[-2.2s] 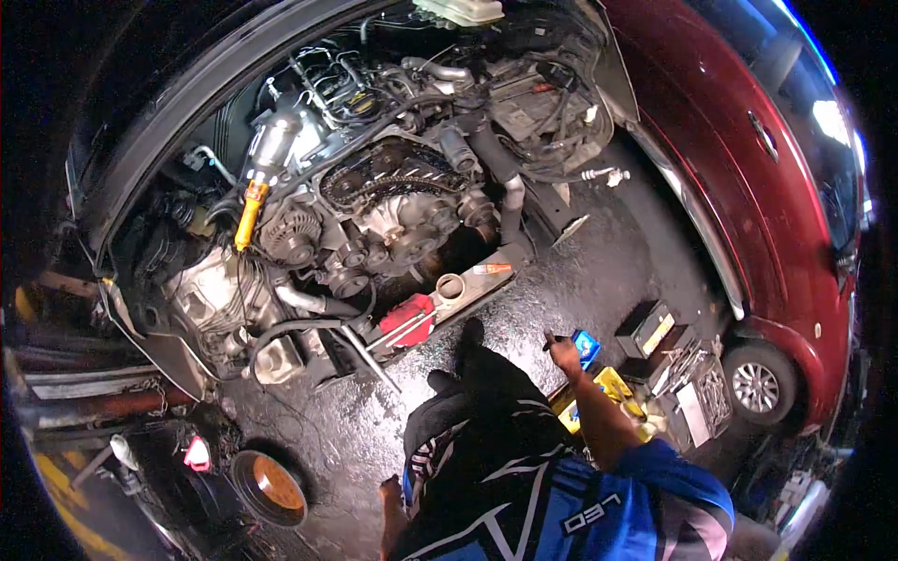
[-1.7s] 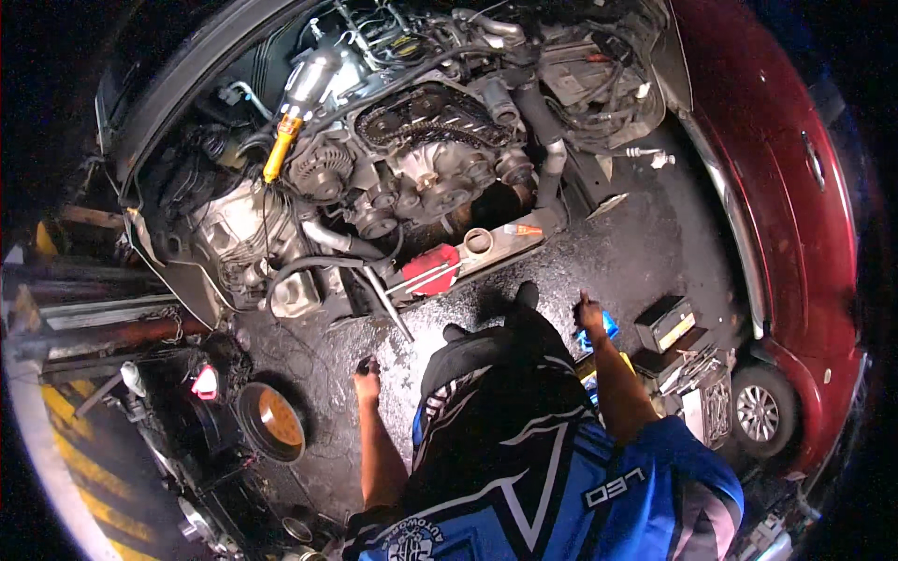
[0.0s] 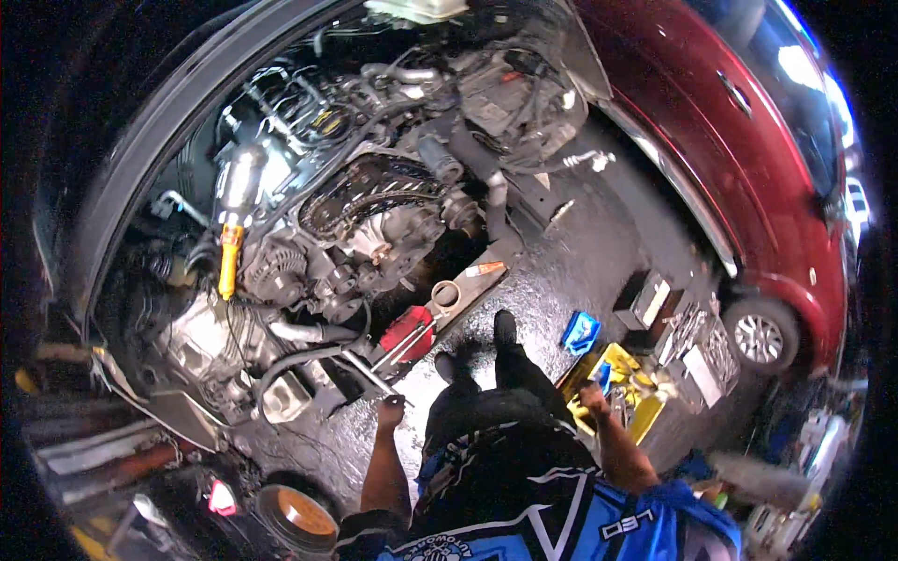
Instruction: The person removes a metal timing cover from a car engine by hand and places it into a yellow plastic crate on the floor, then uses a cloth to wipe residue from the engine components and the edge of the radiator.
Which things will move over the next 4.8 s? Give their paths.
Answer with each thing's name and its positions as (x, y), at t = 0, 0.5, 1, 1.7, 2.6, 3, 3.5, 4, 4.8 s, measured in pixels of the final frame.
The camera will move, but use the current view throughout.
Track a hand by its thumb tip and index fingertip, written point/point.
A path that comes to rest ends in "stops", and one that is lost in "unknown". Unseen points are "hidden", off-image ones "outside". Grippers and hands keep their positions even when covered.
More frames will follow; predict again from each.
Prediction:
orange-handled scraper: (485, 268) (485, 268) (485, 268) (485, 268) (485, 268) (485, 268) (477, 268) (493, 260) (553, 369)
left hand: (401, 398)/(396, 395) (390, 394)/(394, 399) (407, 363)/(405, 357) (430, 432)/(424, 435) (410, 421)/(405, 420) (414, 342)/(399, 329) (414, 366)/(402, 359) (416, 414)/(404, 405) (382, 429)/(370, 424)
right hand: (592, 396)/(582, 389) (568, 360)/(569, 360) (594, 386)/(588, 386) (607, 289)/(598, 290) (476, 307)/(474, 301) (473, 306)/(476, 291) (493, 276)/(489, 263) (509, 269)/(508, 259) (552, 378)/(549, 375)

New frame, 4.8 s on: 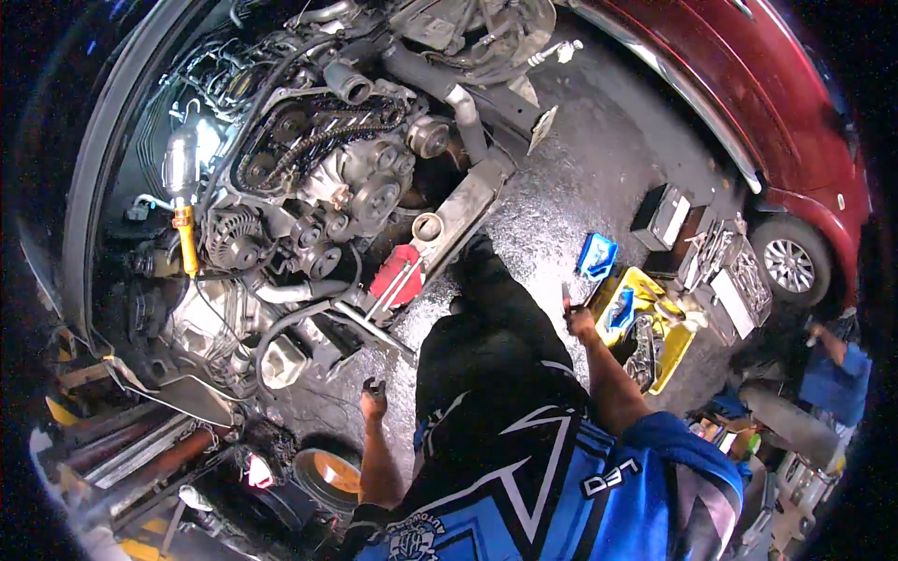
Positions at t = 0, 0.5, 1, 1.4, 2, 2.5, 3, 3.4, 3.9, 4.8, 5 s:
orange-handled scraper: (567, 299) (586, 267) (632, 224) (619, 217) (611, 255) (563, 314) (564, 282) (563, 279) (560, 292) (670, 362) (681, 359)
large metal basin with black oil: hidden hidden hidden hidden hidden hidden hidden hidden (451, 210) (556, 330) (541, 344)
left hand: (385, 380)/(375, 377) (400, 366)/(398, 363) (444, 332)/(448, 321) (440, 321)/(445, 315) (470, 304)/(464, 300) (512, 261)/(512, 257) (462, 223)/(462, 221) (458, 220)/(457, 218) (485, 254)/(481, 252) (532, 396)/(533, 391) (518, 422)/(523, 416)
right hand: (566, 308)/(564, 306) (578, 283)/(576, 284) (634, 230)/(639, 235) (615, 224)/(611, 232) (613, 265)/(608, 271) (570, 326)/(569, 322) (575, 288)/(573, 290) (572, 284)/(571, 287) (572, 300)/(571, 302) (667, 365)/(664, 360) (682, 359)/(675, 356)

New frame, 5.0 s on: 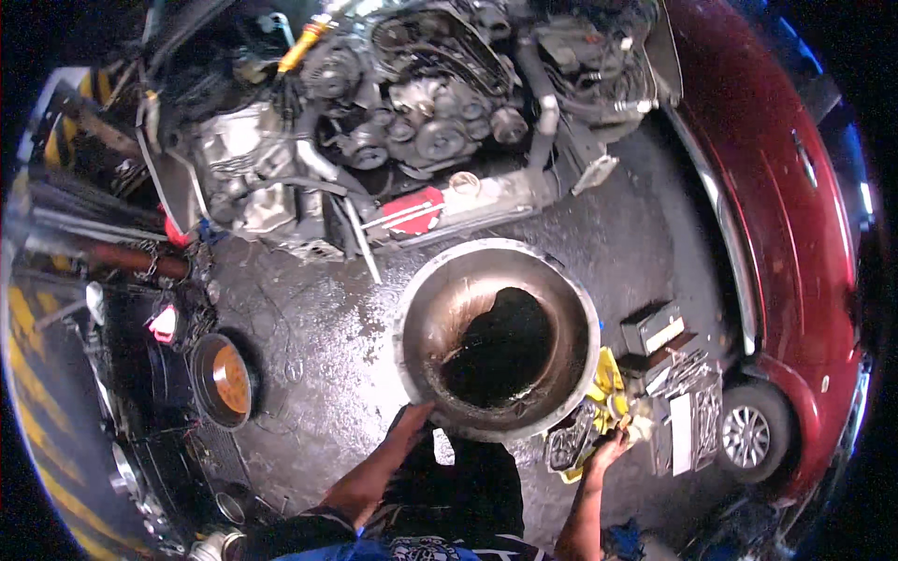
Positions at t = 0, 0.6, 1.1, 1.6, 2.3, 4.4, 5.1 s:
orange-handled scraper: (623, 424) (463, 376) (355, 410) (245, 397) (238, 442) (405, 493) (565, 423)
large metal basin with black oil: (497, 339) (250, 404) (214, 517) (197, 557) outside hidden hidden
left hand: (433, 401)/(440, 400) (284, 476)/(295, 474) (258, 544)/(262, 539) outside outside (271, 342)/(272, 346) (446, 218)/(440, 207)
right hand: (623, 425)/(617, 422) (473, 389)/(472, 391) (349, 405)/(357, 405) (241, 400)/(252, 400) (234, 442)/(244, 443) (403, 508)/(402, 505) (565, 434)/(553, 430)

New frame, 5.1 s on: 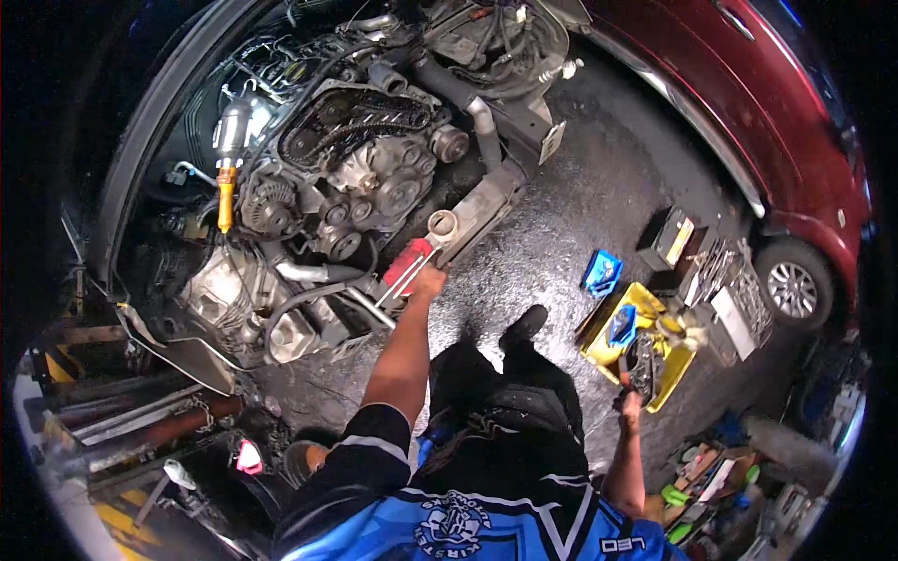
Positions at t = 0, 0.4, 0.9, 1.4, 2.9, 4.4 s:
orange-handled scraper: (623, 376) (680, 311) (660, 263) (641, 222) (585, 173) (662, 196)
roll of masking tape: (443, 224) (426, 226) (448, 153) (445, 19) stops
pair of long metal socket tools: (401, 280) (401, 280) (401, 280) (401, 280) (398, 279) (437, 45)
left hand: (432, 261)/(419, 251) (452, 241)/(442, 243) (458, 165)/(455, 167) (454, 30)/(444, 34) (399, 276)/(388, 266) (465, 25)/(462, 20)
right hand: (627, 387)/(617, 386) (684, 329)/(686, 316) (668, 280)/(663, 276) (644, 236)/(644, 230) (608, 189)/(593, 177) (658, 198)/(655, 189)

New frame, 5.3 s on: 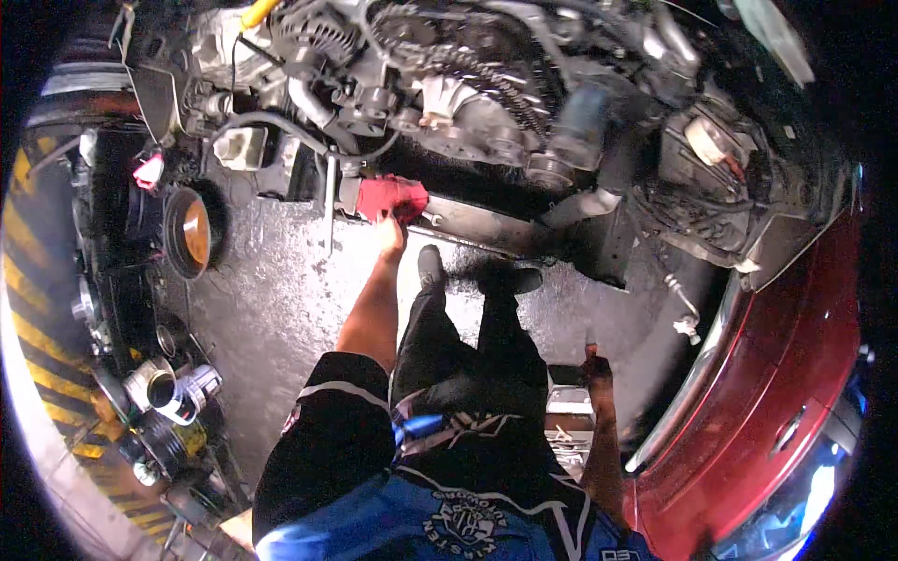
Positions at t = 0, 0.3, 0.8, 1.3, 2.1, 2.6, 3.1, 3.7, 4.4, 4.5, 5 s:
orange-handled scraper: (591, 346) (518, 280) (408, 205) (397, 209) (655, 203) (707, 173) (716, 184) (729, 203) stops
red rag: (391, 199) (396, 192) (336, 228) (351, 274) (373, 255) (401, 240) (394, 223) (568, 235) (599, 209) (600, 228) (736, 221)
small steel wrench: (432, 219) (432, 219) (432, 219) (402, 203) (641, 179) hidden hidden hidden hidden hidden hidden
left hand: (402, 220)/(391, 205) (399, 208)/(395, 192) (323, 233)/(326, 232) (340, 283)/(341, 283) (363, 263)/(361, 267) (403, 252)/(401, 247) (393, 242)/(395, 236) (639, 263)/(609, 274) (625, 222)/(640, 241) (633, 239)/(645, 247) (428, 281)/(413, 271)
right hand: (584, 368)/(587, 359) (511, 298)/(512, 281) (416, 215)/(430, 205) (398, 209)/(403, 211) (625, 197)/(629, 197) (695, 176)/(689, 178) (706, 154)/(717, 155) (635, 216)/(623, 218) (644, 280)/(651, 234) (649, 268)/(657, 234) (780, 266)/(789, 251)

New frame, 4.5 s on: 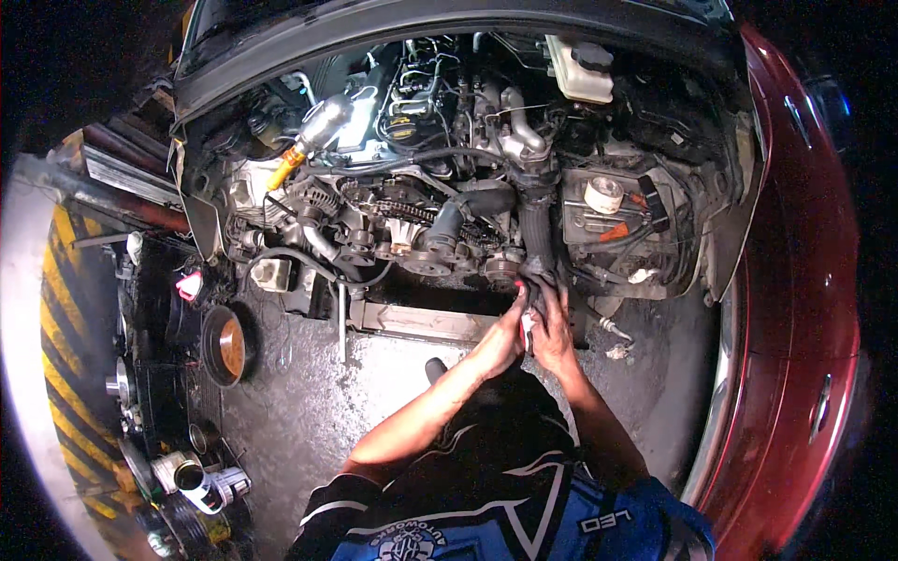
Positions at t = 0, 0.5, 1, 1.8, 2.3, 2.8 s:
red rag: (530, 300) (645, 244) (596, 201) stops
left hand: (512, 290)/(537, 295) (409, 366)/(400, 363) (385, 436)/(390, 439) (332, 371)/(312, 360) (332, 347)/(323, 335) (351, 413)/(352, 408)
right hand: (531, 306)/(534, 281) (649, 252)/(667, 236) (555, 279)/(578, 265) (519, 470)/(520, 466) (521, 424)/(519, 418) (516, 454)/(511, 450)

